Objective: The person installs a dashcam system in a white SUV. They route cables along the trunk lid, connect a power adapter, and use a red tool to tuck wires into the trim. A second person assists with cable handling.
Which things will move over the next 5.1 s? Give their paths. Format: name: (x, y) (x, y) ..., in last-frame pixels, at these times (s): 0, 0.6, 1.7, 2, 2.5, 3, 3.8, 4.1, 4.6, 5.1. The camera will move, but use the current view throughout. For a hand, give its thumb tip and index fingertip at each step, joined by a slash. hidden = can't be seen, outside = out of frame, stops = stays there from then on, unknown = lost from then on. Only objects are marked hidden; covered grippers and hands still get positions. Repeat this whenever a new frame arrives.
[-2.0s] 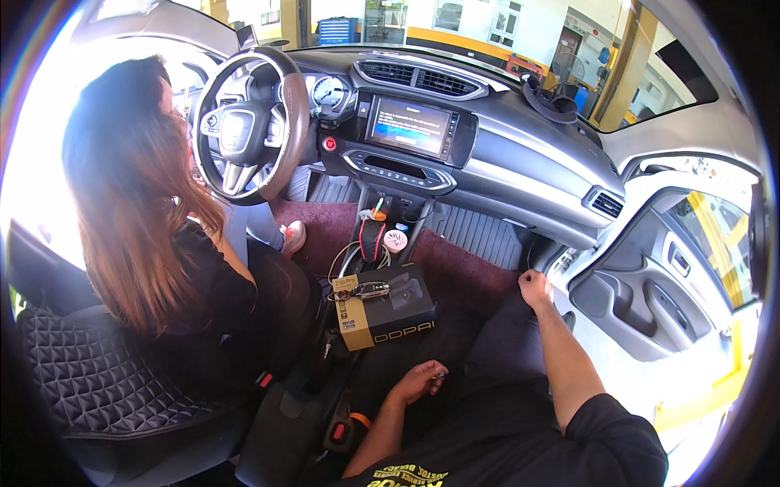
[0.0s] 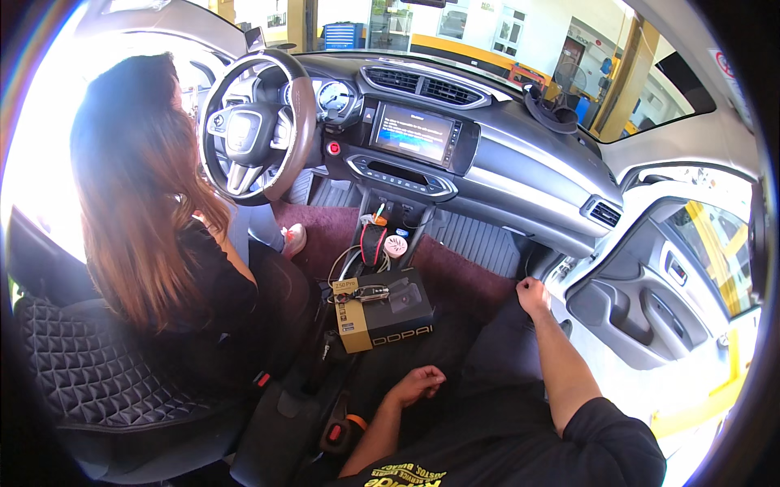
left hand: (444, 376)/(443, 379) (414, 398)/(406, 399) (411, 398)/(404, 398) (412, 398)/(405, 398) (410, 399)/(404, 399) (411, 399)/(404, 397) (409, 397)/(402, 396) (410, 409)/(404, 406) stops
right hand: (523, 283)/(521, 285) (452, 262)/(459, 267) (397, 327)/(401, 325) (399, 326)/(402, 324) (399, 325)/(401, 322) (401, 324)/(400, 320) (424, 309)/(420, 304) (470, 309)/(470, 305) (471, 316)/(469, 313) (468, 319)/(468, 317)

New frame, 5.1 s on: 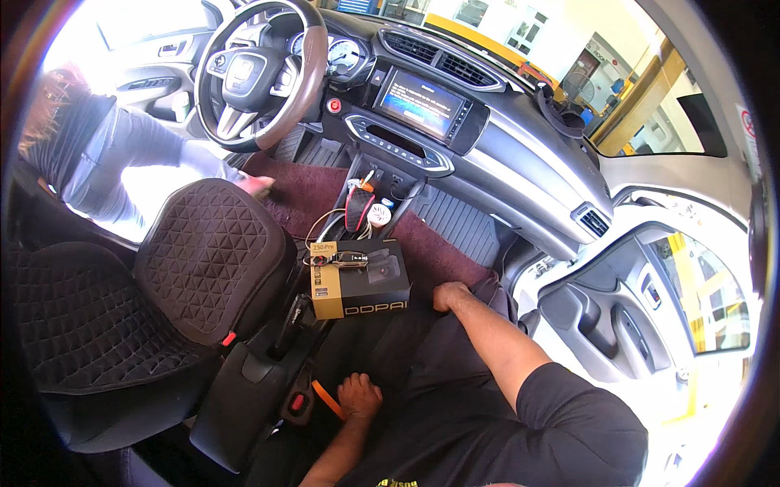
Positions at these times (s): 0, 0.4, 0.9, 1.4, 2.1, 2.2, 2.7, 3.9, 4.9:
left hand: (372, 387)/(366, 382) (369, 385)/(365, 383) (401, 358)/(397, 357) (329, 118)/(325, 117) (415, 271)/(414, 277) (396, 311)/(393, 316) (442, 325)/(438, 329) (627, 453)/(626, 448) unknown
right hand: (440, 304)/(440, 301) (436, 304)/(438, 301) (524, 289)/(521, 286) (538, 364)/(536, 366) (534, 378)/(533, 378) (555, 374)/(552, 372) (576, 377)/(574, 377) (546, 485)/(544, 482) unknown

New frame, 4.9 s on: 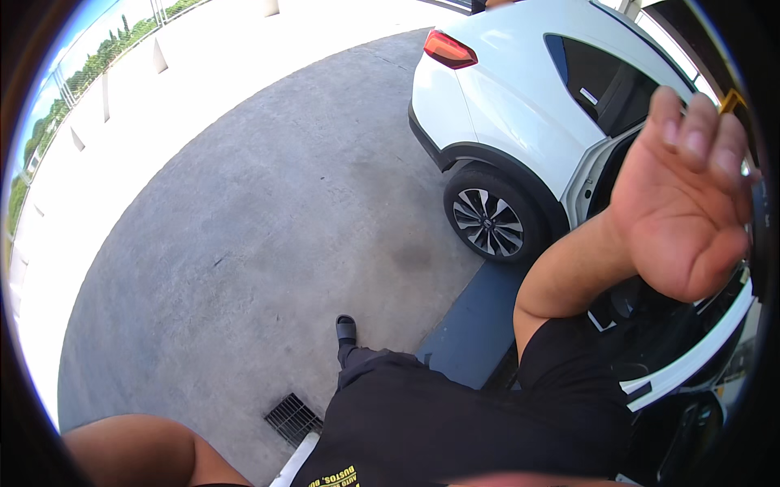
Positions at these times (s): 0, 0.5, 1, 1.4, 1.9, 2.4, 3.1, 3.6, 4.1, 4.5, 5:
small silver bolt: hidden hidden hidden (370, 29) (414, 26) (484, 15) outside outside outside hidden hidden

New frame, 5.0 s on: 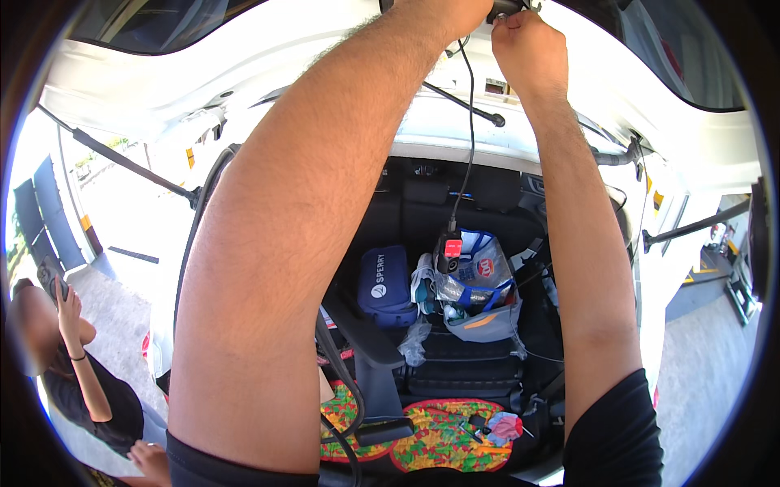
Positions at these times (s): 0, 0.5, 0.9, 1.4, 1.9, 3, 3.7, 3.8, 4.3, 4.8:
left hand: outside outside outside (505, 17)/(500, 10) (504, 21)/(499, 14) (502, 17)/(504, 14) (501, 19)/(493, 15) (499, 20)/(492, 16) (492, 17)/(487, 11) (489, 16)/(486, 17)
right hand: (501, 21)/(511, 27) (504, 24)/(512, 35) (507, 17)/(516, 35) (544, 27)/(543, 21) (531, 19)/outside (525, 14)/outside (528, 14)/outside (535, 15)/outside (676, 191)/(678, 182) (524, 478)/(521, 476)

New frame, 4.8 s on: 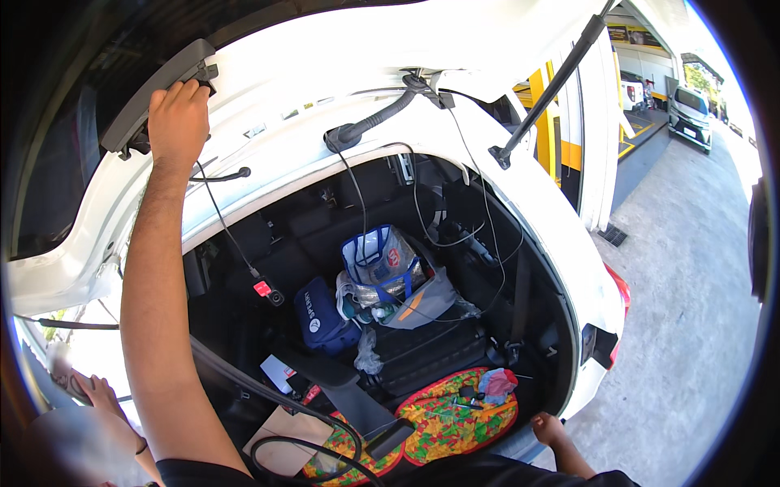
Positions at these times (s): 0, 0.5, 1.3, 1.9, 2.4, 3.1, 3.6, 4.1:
long thin black cable: (448, 243) (448, 243) (448, 243) (448, 243) (448, 243) (448, 243) (456, 244) (500, 244)
left hand: (203, 96)/(202, 98) (210, 94)/(203, 89) (200, 97)/(198, 91) (205, 122)/(204, 113) (325, 149)/(312, 148) (337, 144)/(332, 147) stops
right hand: (538, 423)/(535, 422) (552, 473)/(555, 469) (540, 462)/(541, 463) (535, 469)/(541, 461) (541, 463)/(544, 456) (422, 133)/(415, 110) (413, 102)/(418, 92) (439, 105)/(442, 100)

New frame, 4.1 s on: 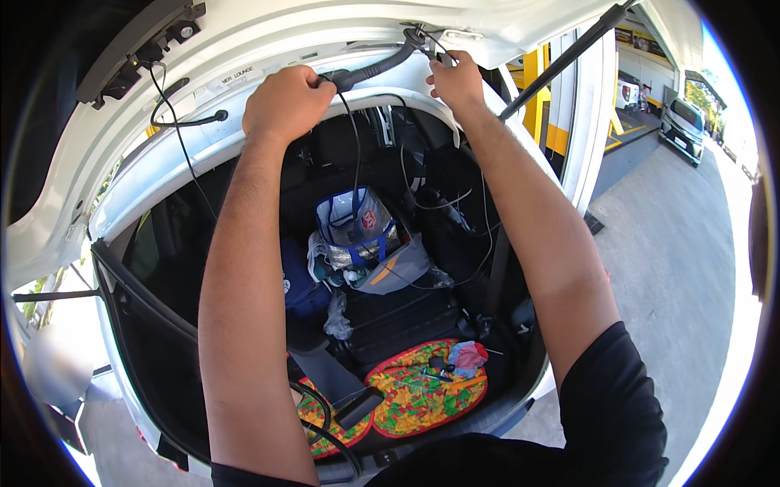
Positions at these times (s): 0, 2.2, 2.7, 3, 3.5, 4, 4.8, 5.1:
long thin black cable: (485, 213) (566, 207) (566, 220) (565, 219) (544, 247) (490, 229) (436, 264) (414, 256)
left hand: (326, 91)/(317, 92) (314, 90)/(313, 79) (310, 88)/(317, 81) (322, 75)/(319, 74) (324, 64)/(320, 65) (284, 124)/(279, 105) (309, 135)/(299, 147) (311, 141)/(303, 153)
right hand: (437, 65)/(441, 61) (694, 135)/(685, 104) (688, 146)/(679, 113) (680, 147)/(671, 117) (655, 153)/(648, 129) (525, 139)/(520, 123) (365, 67)/(368, 58) (376, 56)/(378, 48)

